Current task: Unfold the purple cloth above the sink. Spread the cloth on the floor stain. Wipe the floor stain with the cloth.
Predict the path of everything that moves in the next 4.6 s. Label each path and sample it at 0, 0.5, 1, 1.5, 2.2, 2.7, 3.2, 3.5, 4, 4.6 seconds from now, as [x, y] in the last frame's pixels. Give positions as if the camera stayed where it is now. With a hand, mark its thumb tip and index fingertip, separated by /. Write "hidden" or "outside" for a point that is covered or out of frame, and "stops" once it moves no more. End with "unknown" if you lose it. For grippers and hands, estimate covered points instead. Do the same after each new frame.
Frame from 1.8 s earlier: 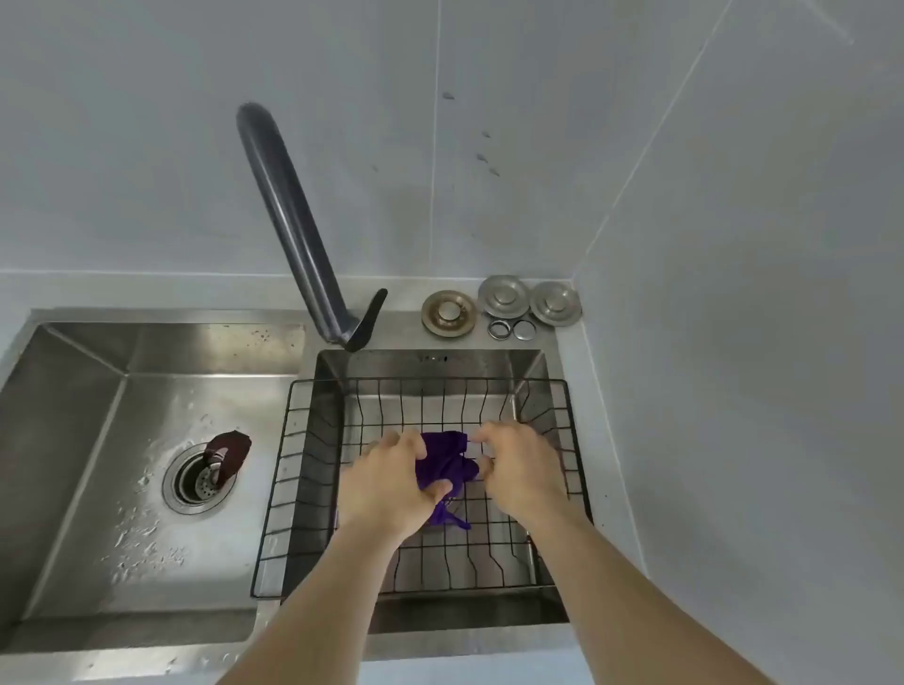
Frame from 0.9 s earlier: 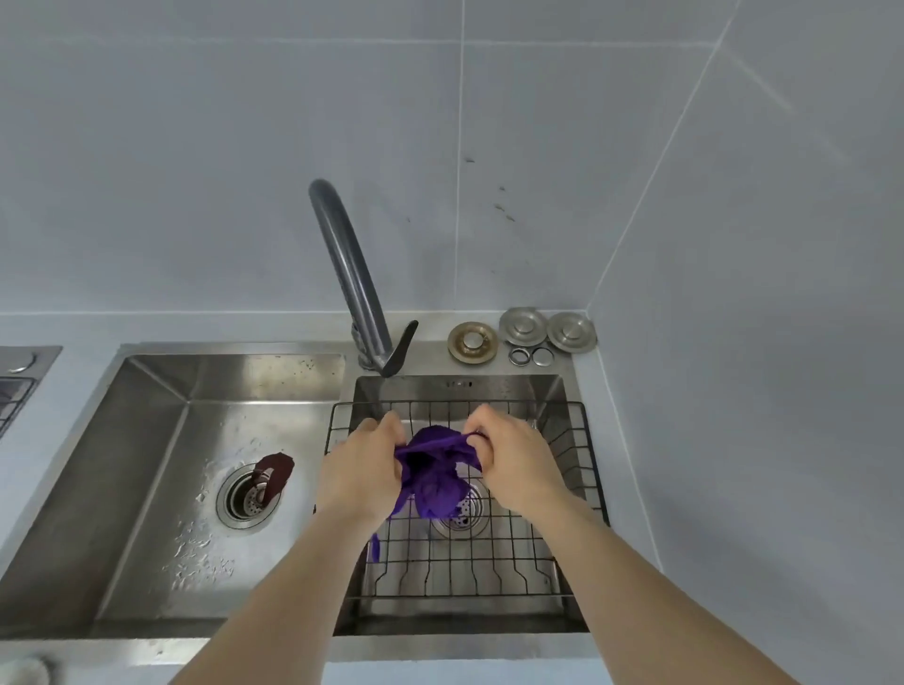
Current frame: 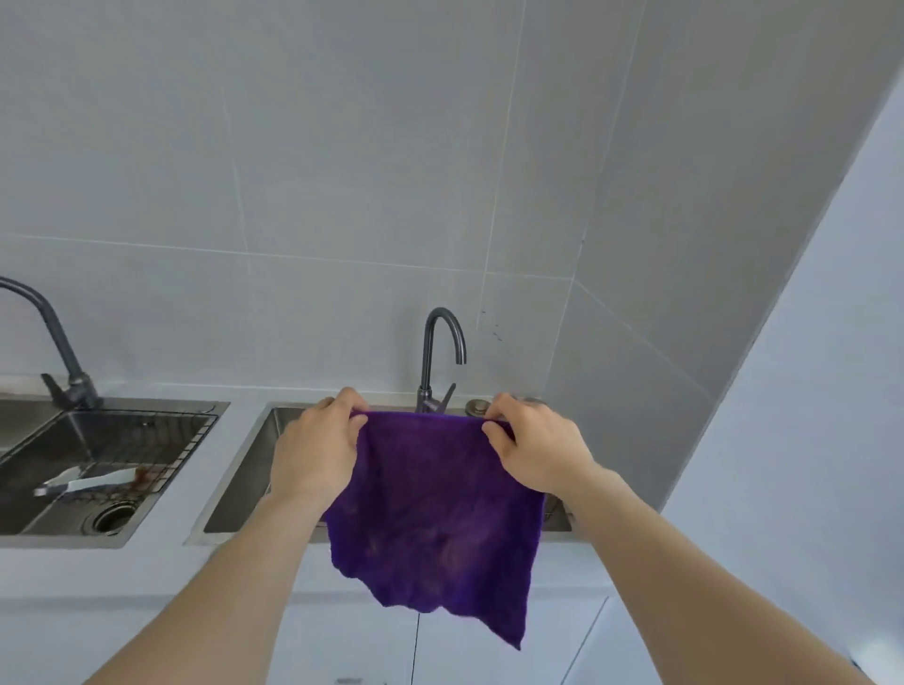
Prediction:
purple cloth: [435, 516] [462, 543] outside outside outside outside outside outside outside outside
left hand: [357, 411]/[359, 411] [373, 476]/[385, 478] [466, 661]/[490, 652] outside outside outside outside outside outside outside
right hand: [486, 421]/[489, 422] [553, 487]/[545, 484] [676, 659]/[658, 651] outside outside outside outside outside outside outside

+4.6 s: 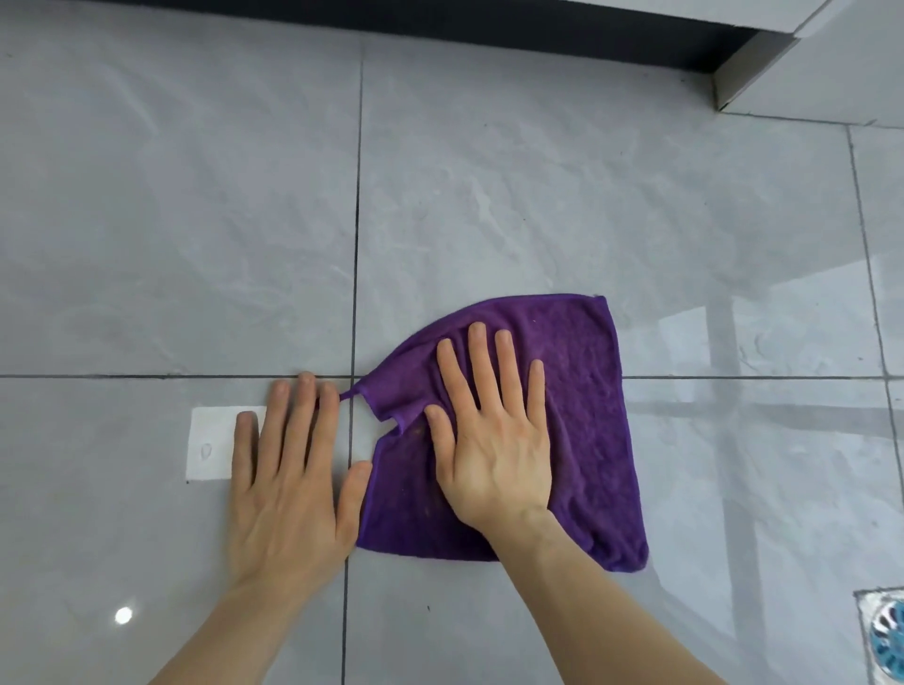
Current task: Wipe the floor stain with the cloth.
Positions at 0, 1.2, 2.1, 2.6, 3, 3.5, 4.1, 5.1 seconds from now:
purple cloth: [506, 435] [526, 505] [467, 373] [465, 443] [503, 345] [506, 447] [517, 449] [479, 442]
right hand: [440, 403]/[454, 342] [478, 516]/[521, 439] [456, 350]/[438, 313] [421, 456]/[435, 395] [471, 344]/[479, 298] [527, 358]/[523, 410] [467, 431]/[529, 380] [434, 440]/[460, 377]

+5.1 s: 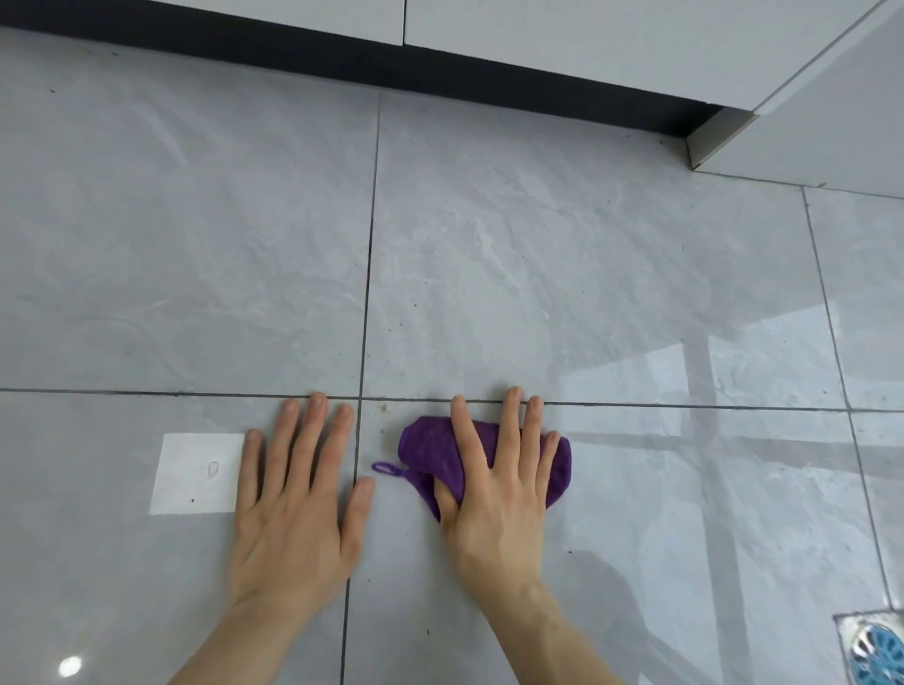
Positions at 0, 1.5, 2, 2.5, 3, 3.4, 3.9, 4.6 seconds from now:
purple cloth: [480, 463] [515, 353] [543, 470] [541, 588] [504, 524] [508, 449] [419, 298] [572, 526]
right hand: [437, 461]/[462, 401] [483, 343]/[499, 303] [522, 455]/[531, 412] [531, 507]/[548, 534] [440, 504]/[519, 453] [489, 435]/[501, 386] [388, 293]/[410, 250] [546, 517]/[561, 459]

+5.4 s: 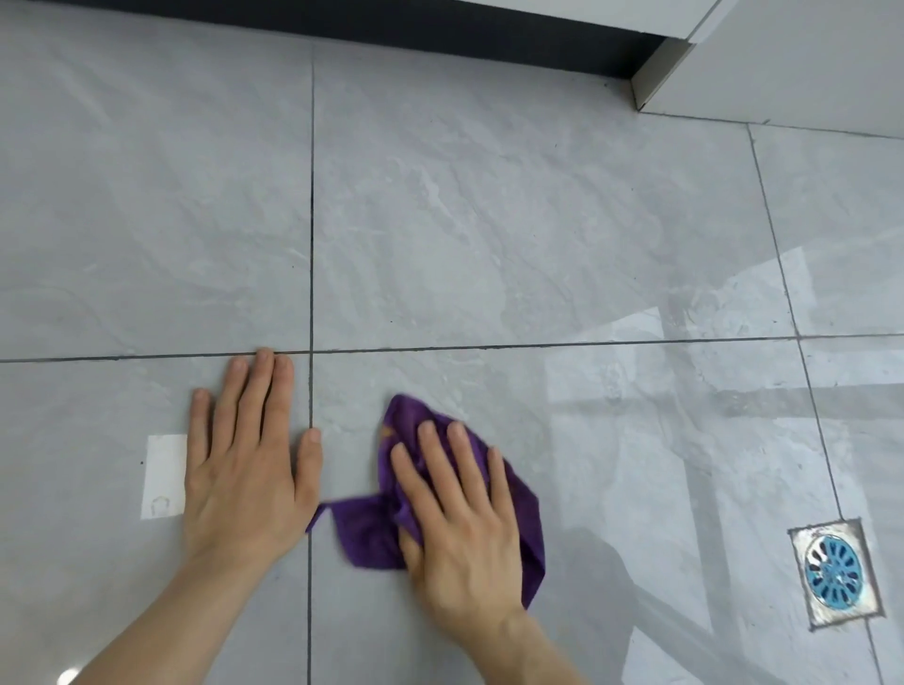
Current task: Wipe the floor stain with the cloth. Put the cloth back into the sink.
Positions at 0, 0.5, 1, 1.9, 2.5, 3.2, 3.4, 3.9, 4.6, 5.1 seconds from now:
purple cloth: [441, 506] [487, 334] [480, 342] [457, 529] [648, 622] hidden hidden hidden hidden hidden
left hand: [303, 431]/[269, 362] [302, 429]/[271, 363] [397, 393]/[395, 310] [370, 602]/[417, 567] [486, 682]/[540, 583] unknown
right hand: [398, 519]/[402, 448] [456, 337]/[503, 273] [470, 400]/[495, 330] [502, 552]/[477, 530] [752, 666]/[746, 583] unknown

